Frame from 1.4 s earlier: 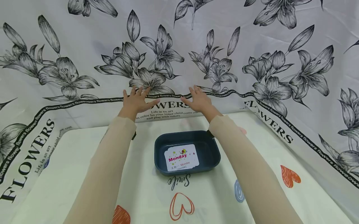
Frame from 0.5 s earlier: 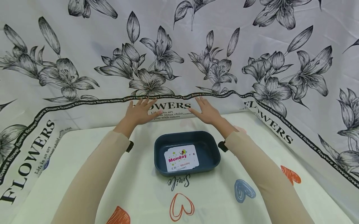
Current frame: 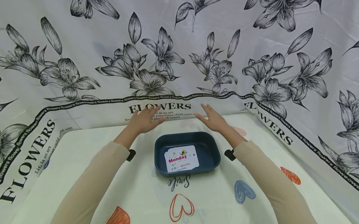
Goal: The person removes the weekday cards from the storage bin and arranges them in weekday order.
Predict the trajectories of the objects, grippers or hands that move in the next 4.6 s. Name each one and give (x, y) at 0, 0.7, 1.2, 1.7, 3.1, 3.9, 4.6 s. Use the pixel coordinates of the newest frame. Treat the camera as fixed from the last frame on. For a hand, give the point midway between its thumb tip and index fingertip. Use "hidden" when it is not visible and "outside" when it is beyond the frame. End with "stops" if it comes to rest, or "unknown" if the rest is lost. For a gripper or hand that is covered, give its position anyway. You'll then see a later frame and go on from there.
right hand: (196, 109) (202, 123) (208, 133) (210, 142) (211, 145) stops

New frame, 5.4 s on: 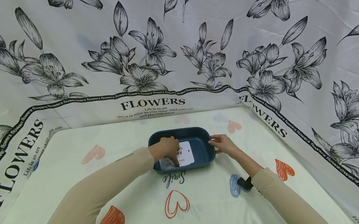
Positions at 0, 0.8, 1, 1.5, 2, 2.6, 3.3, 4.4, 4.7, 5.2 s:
white Monday card: (175, 156) (173, 156) (173, 155) (173, 153) (174, 152) (164, 144) (132, 138) (135, 148) stops
left hand: (173, 156) (174, 155) (174, 154) (175, 153) (174, 153) (165, 144) (135, 138) (136, 147) stops

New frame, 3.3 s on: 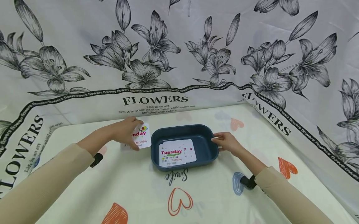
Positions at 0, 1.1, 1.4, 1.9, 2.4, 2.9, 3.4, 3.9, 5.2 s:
white Monday card: (136, 137) (139, 147) stops
left hand: (138, 137) (138, 146) (139, 147) (139, 146) (140, 135) (149, 129) (171, 130) (176, 141) (175, 155)

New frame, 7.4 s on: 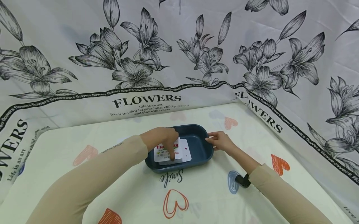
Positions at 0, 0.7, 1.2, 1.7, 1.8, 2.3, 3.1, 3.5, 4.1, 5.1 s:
white Tuesday card: (168, 149) (141, 141) (107, 140) (97, 144) (97, 146) (99, 153) (99, 155) stops
left hand: (171, 151) (144, 142) (113, 140) (103, 143) (103, 145) (103, 153) (104, 155) (105, 154) (130, 138) (161, 134)

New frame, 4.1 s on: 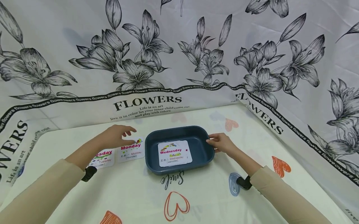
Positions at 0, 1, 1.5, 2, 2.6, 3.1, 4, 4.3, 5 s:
left hand: (131, 139) (161, 135) (170, 140) (172, 145) (172, 151) (174, 153) (175, 153) (175, 153) (177, 147)

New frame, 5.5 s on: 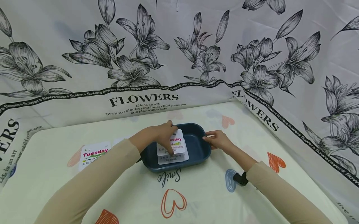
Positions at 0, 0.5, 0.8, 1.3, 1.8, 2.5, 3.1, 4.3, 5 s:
white Wednesday card: (171, 142) (157, 139) (140, 140) (106, 149) (69, 156) (58, 163) (55, 163) (59, 163) (59, 163)
left hand: (172, 142) (160, 138) (143, 140) (110, 149) (75, 154) (63, 163) (58, 164) (62, 163) (94, 144)

